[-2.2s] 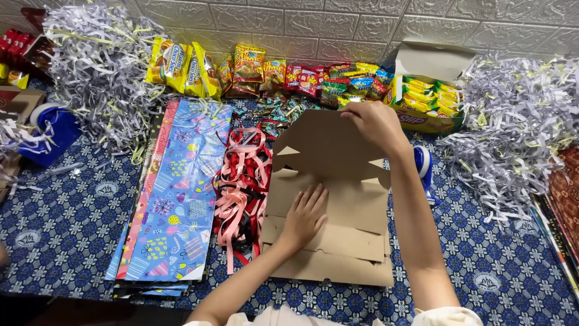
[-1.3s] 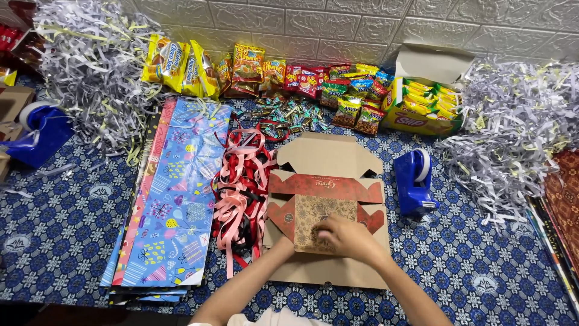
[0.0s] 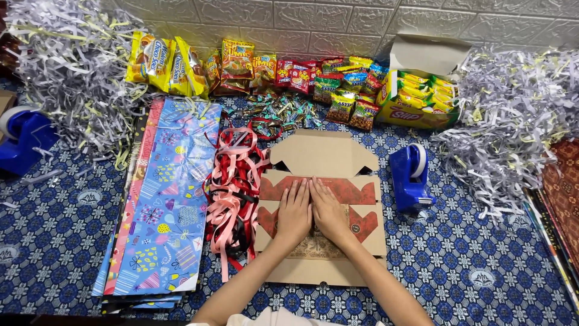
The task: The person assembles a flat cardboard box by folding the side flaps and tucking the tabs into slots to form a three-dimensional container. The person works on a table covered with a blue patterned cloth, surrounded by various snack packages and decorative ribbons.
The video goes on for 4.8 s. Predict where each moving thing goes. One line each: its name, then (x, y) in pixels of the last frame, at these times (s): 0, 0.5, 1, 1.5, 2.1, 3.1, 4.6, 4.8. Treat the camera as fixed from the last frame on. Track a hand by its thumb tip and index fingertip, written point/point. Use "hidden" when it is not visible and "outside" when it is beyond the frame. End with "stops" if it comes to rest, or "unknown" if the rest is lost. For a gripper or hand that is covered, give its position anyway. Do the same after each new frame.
left hand: (312, 204)/(310, 184) (310, 205)/(308, 183) (303, 205)/(298, 182) (291, 200)/(288, 174) (298, 199)/(297, 178) (294, 195)/(291, 174) (311, 215)/(296, 186) (309, 214)/(296, 186)
right hand: (314, 205)/(308, 183) (316, 202)/(309, 182) (319, 199)/(320, 183) (326, 201)/(332, 182) (329, 196)/(327, 178) (333, 201)/(340, 182) (328, 186)/(327, 173) (348, 189)/(349, 172)

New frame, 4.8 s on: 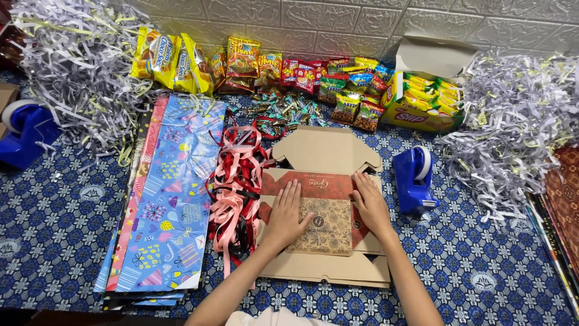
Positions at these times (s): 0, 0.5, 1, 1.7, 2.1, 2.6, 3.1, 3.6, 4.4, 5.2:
flat brown cardboard box blank with red printed outside: (319, 210) (322, 208) (324, 213) (325, 206) (328, 205) (335, 199) (326, 202) (329, 206) (327, 211) (324, 210)
left hand: (313, 214)/(301, 186) (295, 199)/(296, 185) (282, 203)/(293, 199) (281, 195)/(266, 171) (277, 199)/(275, 195) (273, 202)/(274, 188) (313, 213)/(317, 192) (331, 197)/(323, 181) (311, 220)/(299, 226) (322, 189)/(321, 168)
right hand: (353, 190)/(353, 174) (317, 266)/(324, 213) (329, 258)/(327, 238) (358, 181)/(359, 174) (411, 170)/(411, 161) (383, 92)/(388, 97) (337, 131)/(340, 129) (341, 162)/(338, 150) (329, 215)/(328, 199) (307, 181)/(310, 161)

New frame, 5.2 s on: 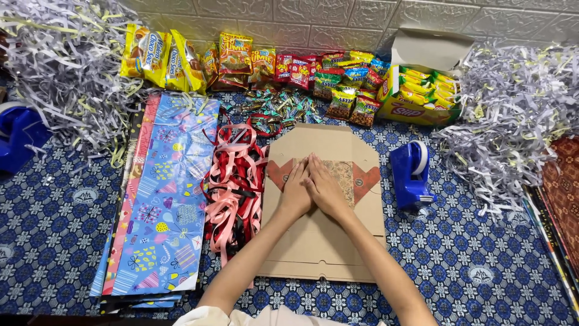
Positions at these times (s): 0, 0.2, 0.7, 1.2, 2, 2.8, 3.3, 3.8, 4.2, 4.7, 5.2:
left hand: (320, 186)/(319, 165) (320, 183)/(319, 163) (315, 181)/(307, 160) (334, 182)/(336, 163) (307, 181)/(305, 159) (326, 180)/(317, 159) (308, 181)/(305, 160) (308, 182)/(300, 158) (343, 216)/(347, 193) (301, 188)/(297, 165) (302, 194)/(291, 164)
right hand: (305, 179)/(308, 158) (311, 173)/(314, 157) (339, 174)/(345, 158) (345, 175)/(349, 158) (331, 174)/(331, 160) (355, 178)/(358, 161) (304, 175)/(303, 159) (350, 173)/(354, 157) (351, 174)/(355, 157) (317, 195)/(322, 171) (298, 243)/(289, 228)

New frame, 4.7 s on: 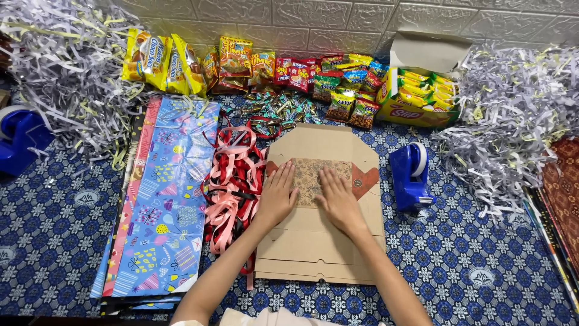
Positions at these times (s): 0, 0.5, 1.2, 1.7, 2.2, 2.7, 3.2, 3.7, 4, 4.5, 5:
flat brown cardboard box blank with red printed outside: (322, 207) (319, 209) (319, 194) (321, 191) (322, 191) (323, 191) (322, 192) (321, 193) (321, 195) (321, 196) (320, 206)
left hand: (299, 190)/(295, 167) (300, 196)/(288, 166) (304, 204)/(308, 181) (330, 164)/(327, 144) (336, 170)/(335, 144) (337, 170)/(340, 153) (340, 171)/(341, 151) (337, 173)/(341, 158) (338, 174)/(341, 159) (338, 178)/(342, 163) (342, 189)/(347, 173)
right hand: (314, 197)/(320, 173) (296, 245)/(287, 230) (312, 163)/(321, 142) (362, 147)/(374, 132) (366, 136)/(353, 134) (364, 151)/(370, 159) (358, 168)/(355, 174) (377, 190)/(382, 188) (369, 198)/(381, 188) (374, 206)/(384, 203) (377, 195)/(379, 193)

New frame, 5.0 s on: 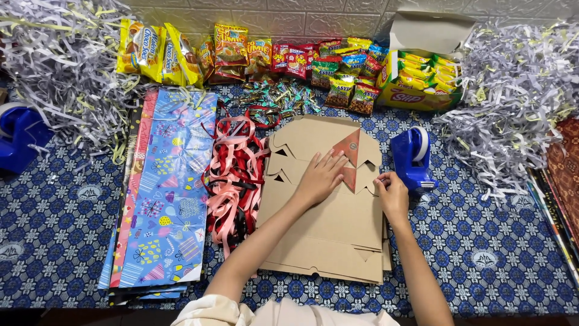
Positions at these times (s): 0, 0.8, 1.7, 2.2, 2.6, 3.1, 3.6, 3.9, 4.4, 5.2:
left hand: (343, 176)/(347, 160) (338, 174)/(341, 158) (339, 176)/(344, 159) (345, 166)/(348, 156) (349, 172)/(347, 152) (349, 171)/(347, 151) (350, 170)/(348, 149) (350, 170)/(349, 150) (366, 160)/(361, 139) (367, 153)/(357, 131)
right hand: (377, 181)/(380, 179) (365, 189)/(369, 190) (366, 205)/(369, 191) (340, 212)/(336, 205) (379, 230)/(378, 237) (378, 242)/(379, 245) (338, 234)/(336, 229) (332, 226)/(346, 204) (323, 217)/(342, 197) (324, 209)/(345, 188)

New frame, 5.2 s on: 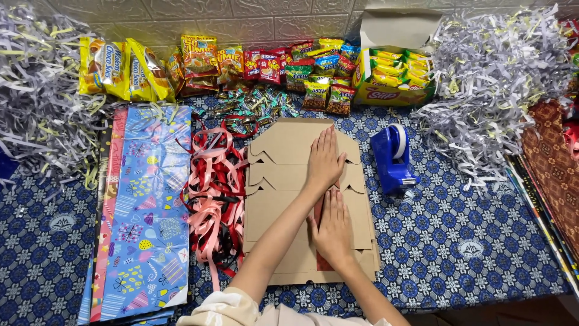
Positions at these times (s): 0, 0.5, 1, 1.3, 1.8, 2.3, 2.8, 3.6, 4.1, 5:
left hand: (346, 155)/(334, 133) (302, 153)/(302, 135) (304, 156)/(303, 139) (304, 156)/(304, 139) (266, 145)/(254, 137) (282, 145)/(281, 136) (250, 175)/(237, 160) (250, 182)/(244, 183) (272, 179)/(267, 179) (250, 208)/(243, 198)
right hand: (306, 217)/(326, 194) (264, 250)/(286, 210) (324, 192)/(332, 175) (295, 172)/(296, 155) (316, 159)/(316, 143) (309, 165)/(305, 138) (292, 166)/(284, 151) (290, 169)/(282, 153) (289, 167)/(281, 151) (281, 169)/(281, 149)

